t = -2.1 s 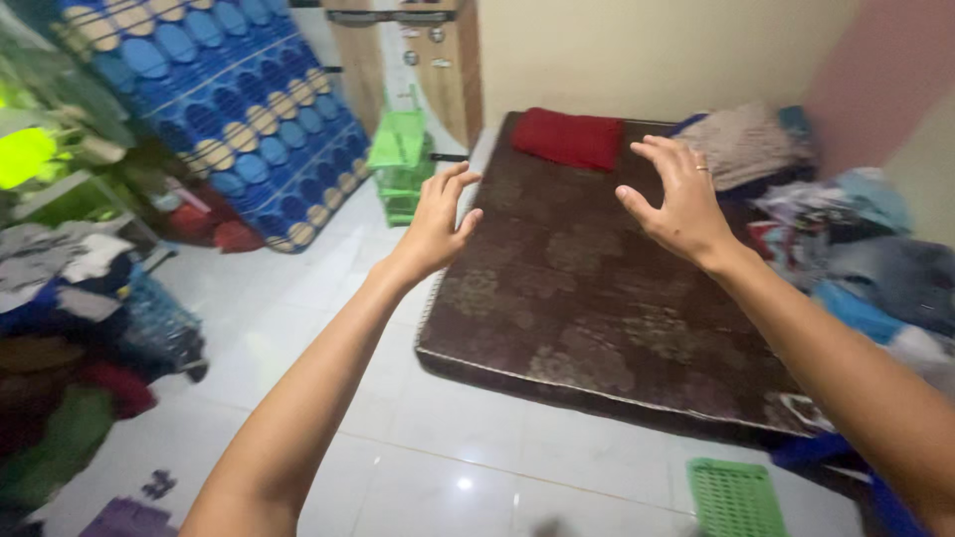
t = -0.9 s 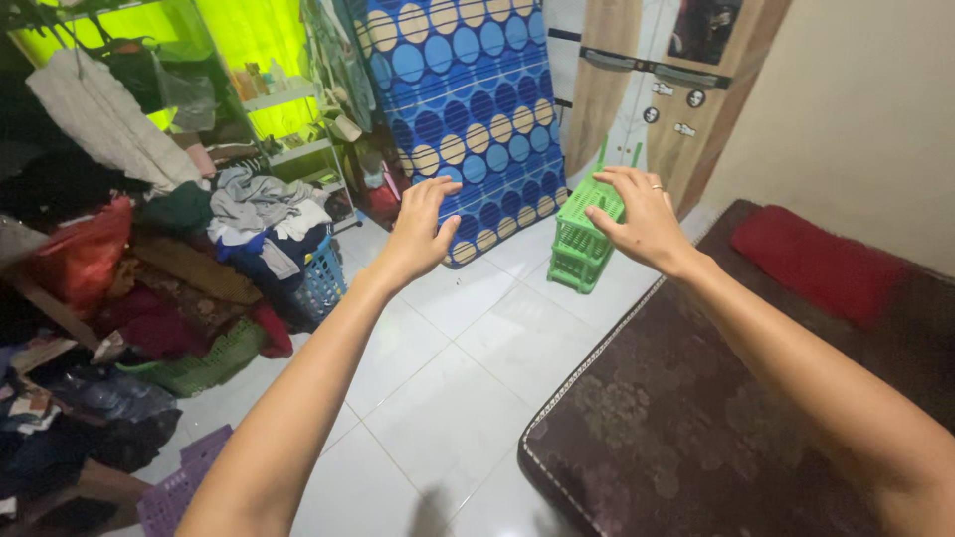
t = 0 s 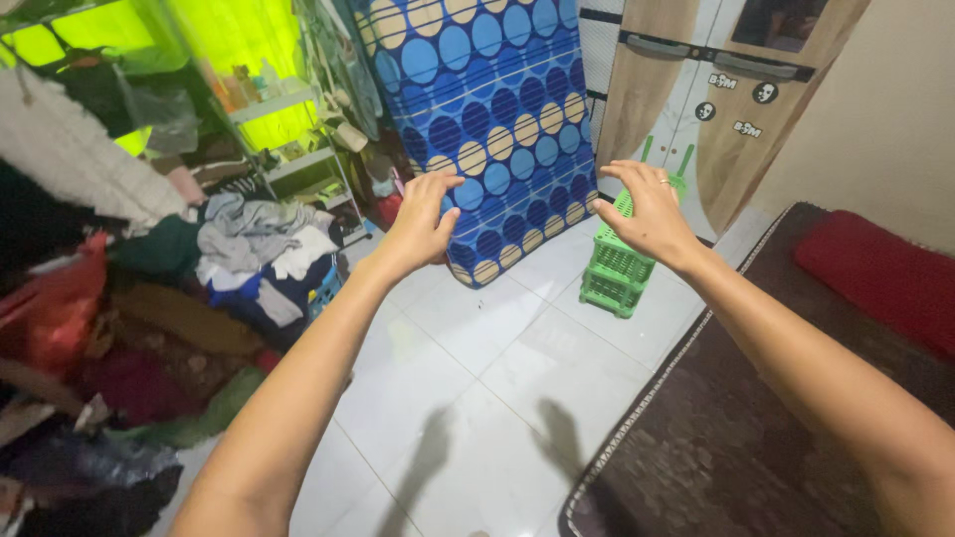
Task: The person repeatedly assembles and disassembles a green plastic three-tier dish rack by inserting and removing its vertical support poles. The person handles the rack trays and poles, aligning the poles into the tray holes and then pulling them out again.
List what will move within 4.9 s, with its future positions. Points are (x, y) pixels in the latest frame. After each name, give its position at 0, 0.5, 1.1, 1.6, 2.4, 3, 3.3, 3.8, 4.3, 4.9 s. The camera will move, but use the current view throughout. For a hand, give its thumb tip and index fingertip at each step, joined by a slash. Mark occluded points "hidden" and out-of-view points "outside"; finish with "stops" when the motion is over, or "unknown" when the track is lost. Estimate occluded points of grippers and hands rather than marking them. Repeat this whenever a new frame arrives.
green plastic support pole: (631, 246) (631, 246) (631, 246) (631, 246) (631, 246) (631, 246) (654, 227) (653, 224) (659, 224) (655, 218)
left hand: (457, 214)/(459, 180) (463, 129)/(471, 100) (532, 67)/(540, 45) (588, 50)/(596, 30) (624, 116)/(636, 104) (616, 205)/(631, 189) (613, 221)/(627, 208) (616, 224)/(626, 217) stops
right hand: (596, 209)/(603, 174) (572, 144)/(583, 117) (609, 80)/(619, 60) (647, 61)/(658, 44) (648, 132)/(658, 125) (628, 180)/(646, 171) (623, 191)/(636, 186) (626, 187)/(625, 194) (647, 183)/(627, 200) (626, 179)/(627, 183)

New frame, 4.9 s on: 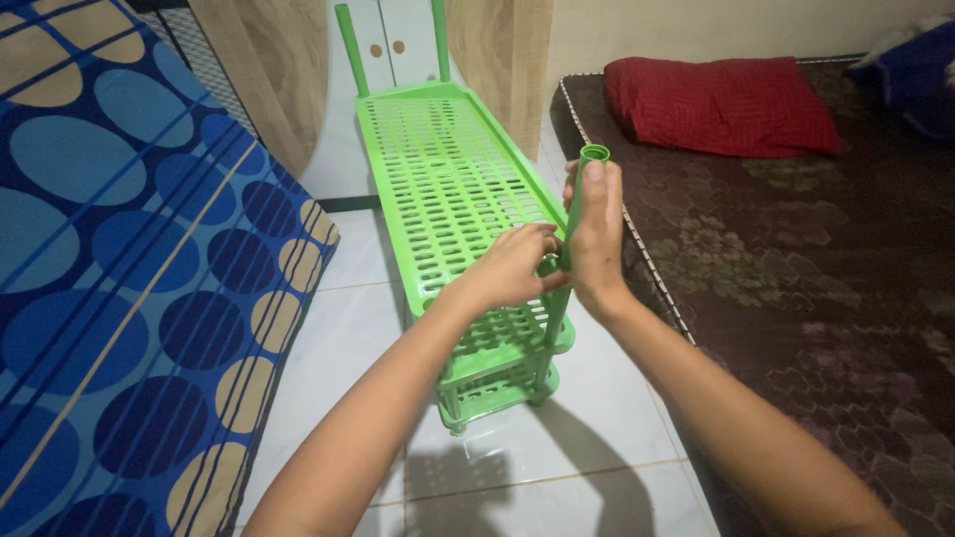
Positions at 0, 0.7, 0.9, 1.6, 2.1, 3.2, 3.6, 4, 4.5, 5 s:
right hand: (599, 166)/(570, 173) (619, 158)/(572, 161) (558, 181)/(587, 151) (555, 171)/(599, 193) (550, 159)/(567, 175) (561, 168)/(573, 174) (560, 155)/(587, 196) (571, 161)/(591, 195) (554, 157)/(569, 168) (577, 152)/(598, 187)

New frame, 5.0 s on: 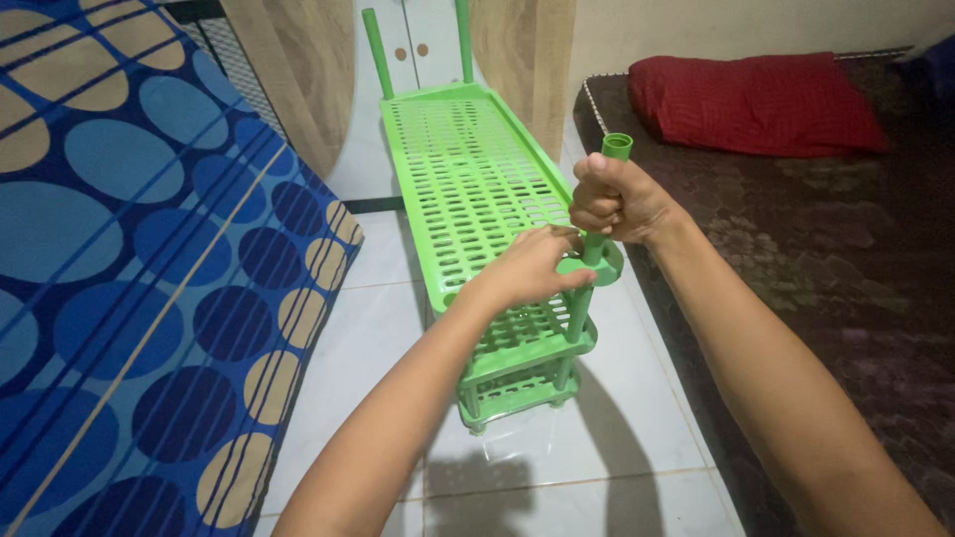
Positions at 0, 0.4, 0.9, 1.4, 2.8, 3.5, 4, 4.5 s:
right hand: (596, 152)/(618, 186) (572, 172)/(587, 168) (582, 166)/(616, 200) (575, 183)/(589, 181) (570, 162)/(585, 189) (570, 180)/(582, 191) (604, 164)/(609, 203) (576, 177)/(586, 175)

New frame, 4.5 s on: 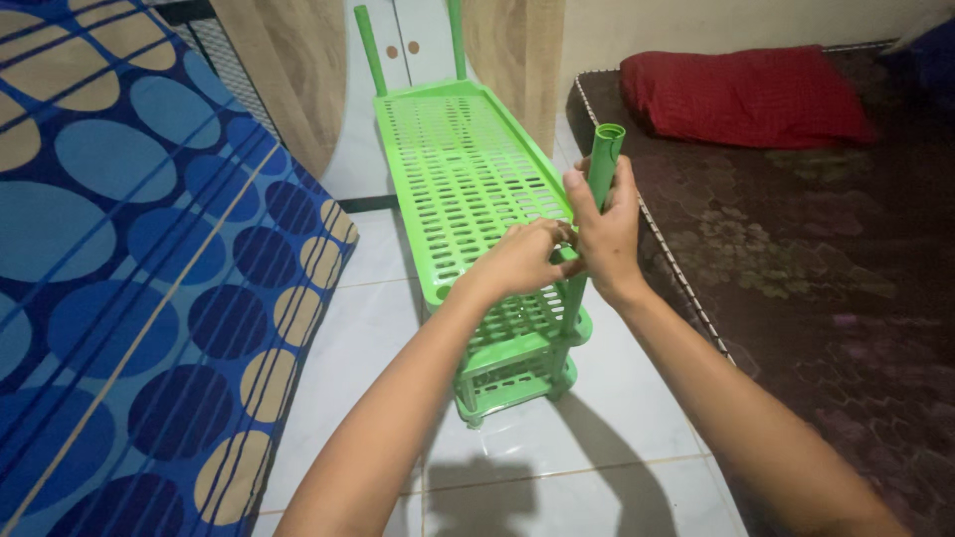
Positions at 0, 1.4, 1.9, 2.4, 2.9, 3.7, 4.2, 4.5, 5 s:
green plastic support pole: (597, 188) (621, 89) (592, 133) outside hidden hidden hidden hidden hidden
left hand: (580, 270)/(572, 245) (584, 271)/(591, 241) (594, 247)/(576, 208) (641, 91)/(608, 72) outside outside unknown
right hand: (573, 173)/(582, 171) (603, 45)/(635, 91) (566, 93)/(602, 137) outside unknown

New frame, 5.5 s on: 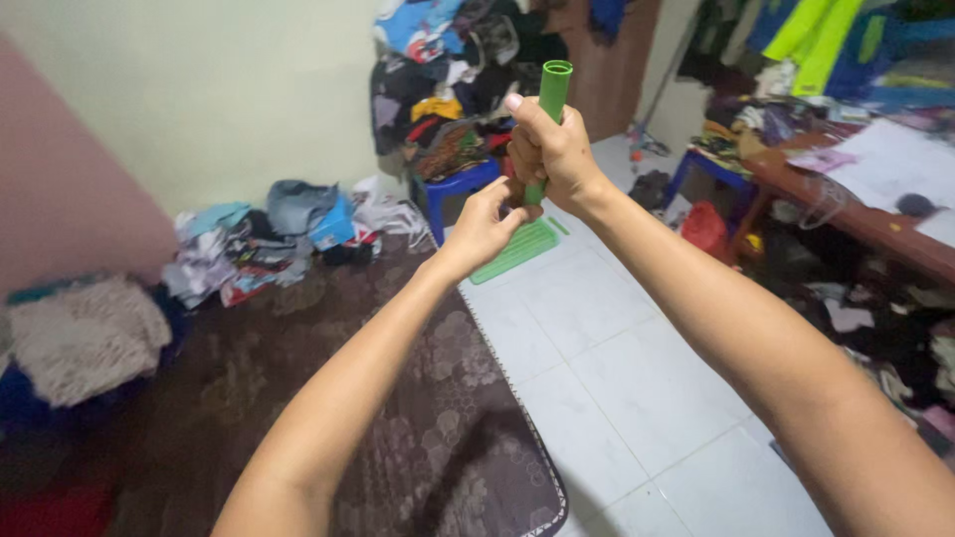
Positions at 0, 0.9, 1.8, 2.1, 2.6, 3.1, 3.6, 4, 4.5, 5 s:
green plastic support pole: (545, 136) (813, 15) outside outside outside outside outside outside outside (593, 84)
left hand: (534, 212)/(532, 205) (755, 107)/(741, 101) (695, 21)/(684, 26) outside outside outside outside outside (609, 7)/(610, 9) (603, 93)/(603, 97)
right hand: (515, 99)/(546, 137) outside/(791, 21) outside outside outside outside outside outside outside (598, 78)/(592, 85)

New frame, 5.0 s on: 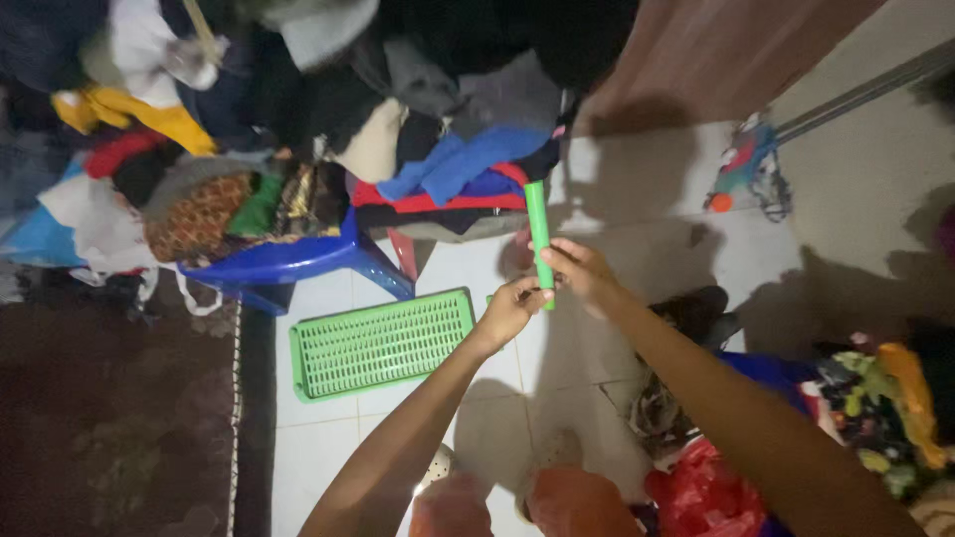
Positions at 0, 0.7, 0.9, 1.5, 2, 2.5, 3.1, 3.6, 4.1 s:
green plastic support pole: (540, 245) (519, 311) (515, 318) (513, 327) stops
left hand: (550, 295)/(556, 288) (524, 336)/(524, 331) (515, 339)/(516, 335) (501, 340)/(500, 326) (501, 344)/(504, 332) (501, 344)/(503, 332) (497, 330)/(504, 326) (487, 331)/(494, 314) (454, 308)/(446, 279)
right hand: (546, 253)/(532, 249) (521, 315)/(518, 313) (516, 320)/(513, 317) (511, 329)/(513, 328) (509, 329)/(512, 324) (507, 329)/(508, 323) (509, 323)/(515, 317) (505, 324)/(509, 309) (509, 299)/(512, 278)

